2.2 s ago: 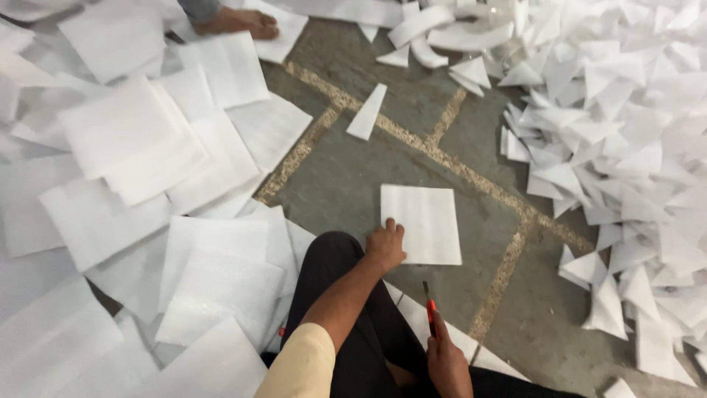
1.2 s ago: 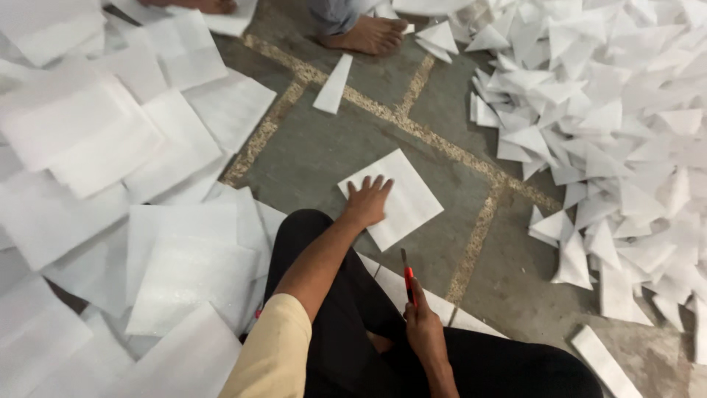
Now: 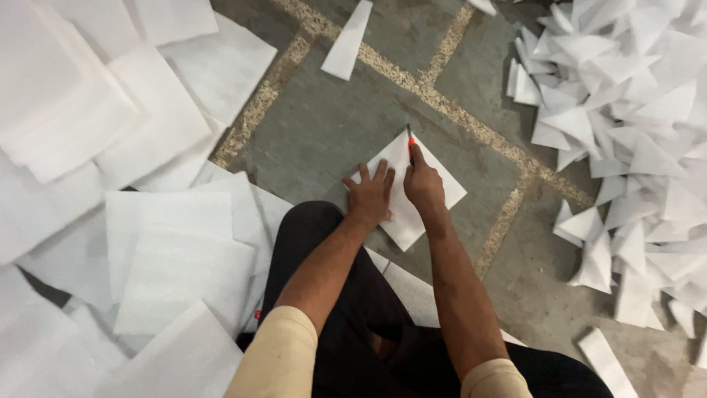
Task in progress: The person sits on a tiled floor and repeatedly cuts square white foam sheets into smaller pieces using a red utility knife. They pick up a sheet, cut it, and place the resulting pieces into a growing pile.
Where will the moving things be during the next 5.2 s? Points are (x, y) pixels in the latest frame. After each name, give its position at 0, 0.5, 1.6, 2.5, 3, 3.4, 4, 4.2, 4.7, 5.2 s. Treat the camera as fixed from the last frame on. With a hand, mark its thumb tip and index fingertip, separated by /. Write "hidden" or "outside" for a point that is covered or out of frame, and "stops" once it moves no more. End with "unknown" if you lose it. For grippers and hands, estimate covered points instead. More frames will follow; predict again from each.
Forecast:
red utility knife: (411, 146) (412, 292) (414, 235) (413, 202) (412, 165) (412, 274) (478, 234) (471, 233) (459, 228) (436, 239)
square white foam sheet: (405, 188) (410, 191) (411, 190) (405, 188) (406, 188) (410, 187) (429, 218) (431, 220) (422, 213) (406, 230)
left hand: (390, 218)/(392, 168) (392, 223)/(393, 175) (395, 217)/(392, 171) (386, 206)/(396, 172) (386, 202)/(397, 172) (386, 202)/(399, 173) (406, 203)/(391, 174) (422, 211)/(413, 190) (424, 217)/(426, 206) (405, 204)/(405, 189)
right hand: (411, 168)/(416, 144) (415, 320)/(418, 288) (418, 264)/(419, 234) (410, 227)/(420, 200) (410, 189)/(417, 164) (413, 302)/(421, 272) (458, 239)/(457, 243) (453, 237)/(449, 235) (441, 232)/(443, 223) (414, 251)/(425, 250)

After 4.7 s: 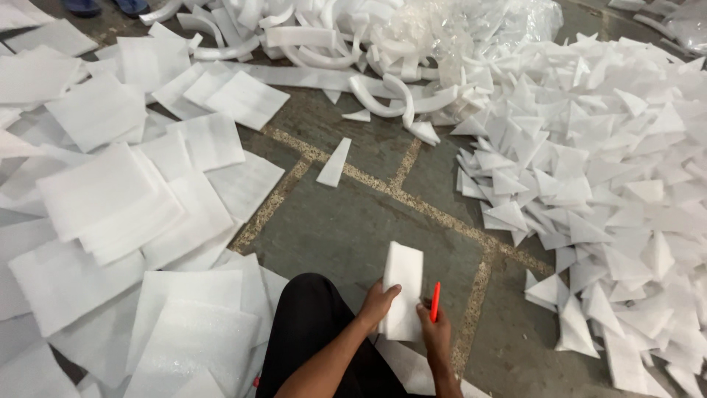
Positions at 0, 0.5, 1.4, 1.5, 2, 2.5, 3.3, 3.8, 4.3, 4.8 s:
red utility knife: (435, 300) (414, 308) (424, 308) (463, 310) (432, 329) (523, 337) (471, 314) (466, 320) (521, 336) (514, 333)
square white foam sheet: (403, 292) (389, 306) (402, 307) (407, 311) (418, 337) hidden hidden hidden hidden hidden
square white foam sheet: (193, 348) (193, 348) (193, 348) (193, 348) (193, 348) (193, 348) (195, 346) (295, 242) (452, 357) (394, 273)
left hand: (401, 289)/(403, 282) (381, 278)/(381, 267) (400, 312)/(396, 290) (390, 292)/(381, 272) (426, 361)/(420, 339) (589, 231)/(610, 165) (211, 312)/(162, 300) (290, 209)/(283, 196) (447, 300)/(450, 298) (358, 258)/(334, 251)
right hand: (420, 304)/(423, 299) (397, 320)/(407, 320) (414, 323)/(427, 327) (440, 314)/(449, 325) (427, 337)/(434, 328) (517, 331)/(504, 328) (460, 322)/(453, 321) (449, 324)/(446, 324) (492, 336)/(487, 328) (490, 330)/(499, 325)

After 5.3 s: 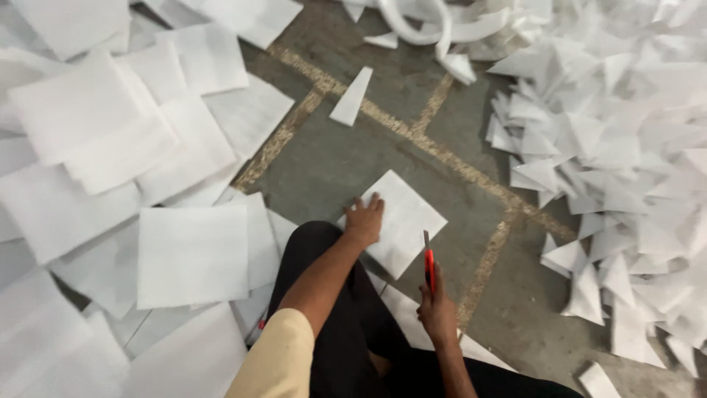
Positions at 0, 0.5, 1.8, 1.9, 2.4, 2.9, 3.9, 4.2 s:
red utility knife: (429, 265) (395, 188) (413, 285) (410, 269) (412, 192) (408, 235) (411, 206) (410, 287)
square white foam sheet: (392, 223) (394, 222) (406, 226) stops
left hand: (375, 236)/(380, 198) (377, 234)/(380, 199) (385, 248)/(388, 207) (387, 250)/(389, 206) (391, 250)/(389, 207) stops
right hand: (423, 289)/(438, 264) (395, 211)/(399, 186) (413, 315)/(422, 286) (411, 299)/(419, 271) (411, 213)/(415, 192) (410, 254)/(411, 229) (410, 225)/(415, 202) (411, 313)/(416, 286)

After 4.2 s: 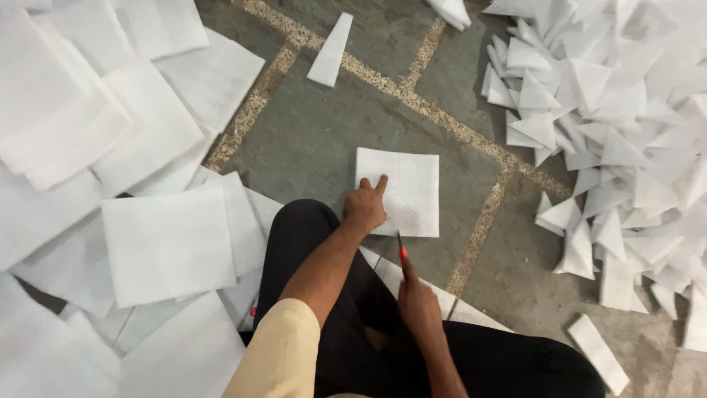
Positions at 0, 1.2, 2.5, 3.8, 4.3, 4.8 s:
red utility knife: (403, 255) (402, 189) (431, 217) (433, 243) (438, 262) (518, 259)
square white foam sheet: (398, 192) (399, 194) (401, 209) (407, 238) (423, 268) (577, 170)
left hand: (383, 214)/(381, 175) (379, 199)/(385, 181) (410, 207)/(403, 186) (408, 255)/(398, 216) (432, 299)/(433, 257) (595, 212)/(660, 176)
right hand: (405, 282)/(409, 254) (403, 209)/(406, 185) (419, 224)/(415, 217) (415, 257)/(423, 252) (433, 272)/(442, 257) (510, 258)/(494, 254)

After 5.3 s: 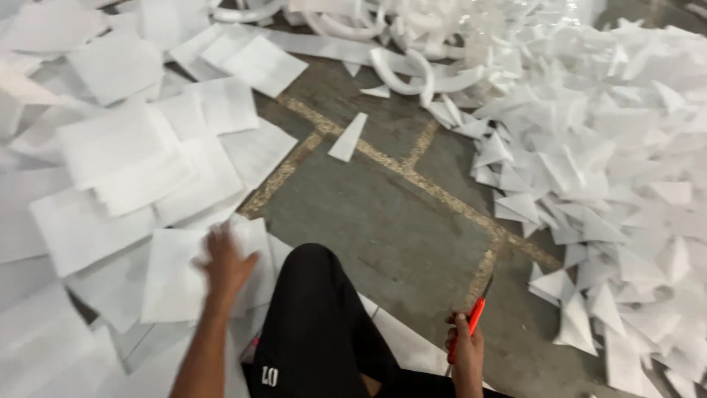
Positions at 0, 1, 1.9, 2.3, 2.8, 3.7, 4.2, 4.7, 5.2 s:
red utility knife: (475, 316) (459, 316) (531, 337) (460, 310) (401, 269) (394, 282) (399, 307) (394, 231) (397, 299)
square white foam sheet: (192, 274) (279, 190) (420, 284) (382, 255) (387, 260) (386, 254) (392, 261) stops
left hand: (262, 255)/(233, 222) (247, 184)/(232, 168) (382, 258)/(386, 256) (386, 265)/(373, 229) (374, 288)/(379, 245) (375, 289)/(379, 244) (381, 281)/(381, 265) (382, 290)/(382, 248) (379, 284)/(382, 247)
right hand: (461, 317)/(451, 320) (440, 318)/(437, 318) (500, 326)/(505, 326) (443, 324)/(449, 314) (399, 295)/(406, 269) (396, 300)/(395, 276) (401, 333)/(405, 307) (396, 250)/(398, 230) (400, 322)/(401, 299)

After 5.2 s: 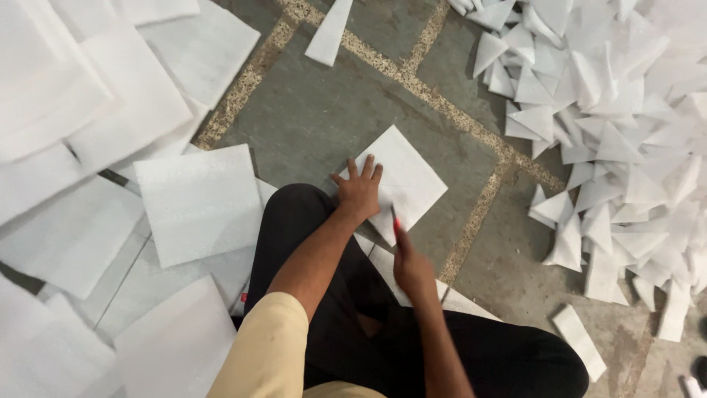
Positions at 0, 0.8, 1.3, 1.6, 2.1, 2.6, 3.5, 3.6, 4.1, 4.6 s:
red utility knife: (397, 227) (402, 165) (390, 239) (398, 247) (398, 221) (399, 159) (442, 212) (442, 213) (453, 218) (437, 215)
square white foam sheet: (392, 185) (397, 183) (391, 184) (390, 170) (390, 180) (392, 179) (415, 198) (413, 201) (411, 215) (415, 209)
left hand: (375, 207)/(379, 165) (378, 208)/(382, 167) (372, 208)/(373, 163) (371, 192)/(366, 178) (379, 210)/(378, 164) (380, 207)/(383, 162) (379, 199)/(392, 175) (379, 199)/(381, 169) (399, 201)/(387, 177) (409, 208)/(411, 190)
right hand: (399, 251)/(401, 226) (401, 192)/(407, 168) (386, 250)/(389, 225) (389, 256)/(394, 229) (396, 246)/(405, 219) (397, 180)/(403, 156) (435, 232)/(440, 222) (433, 226)/(441, 215) (433, 221)/(431, 219) (421, 222)/(415, 220)

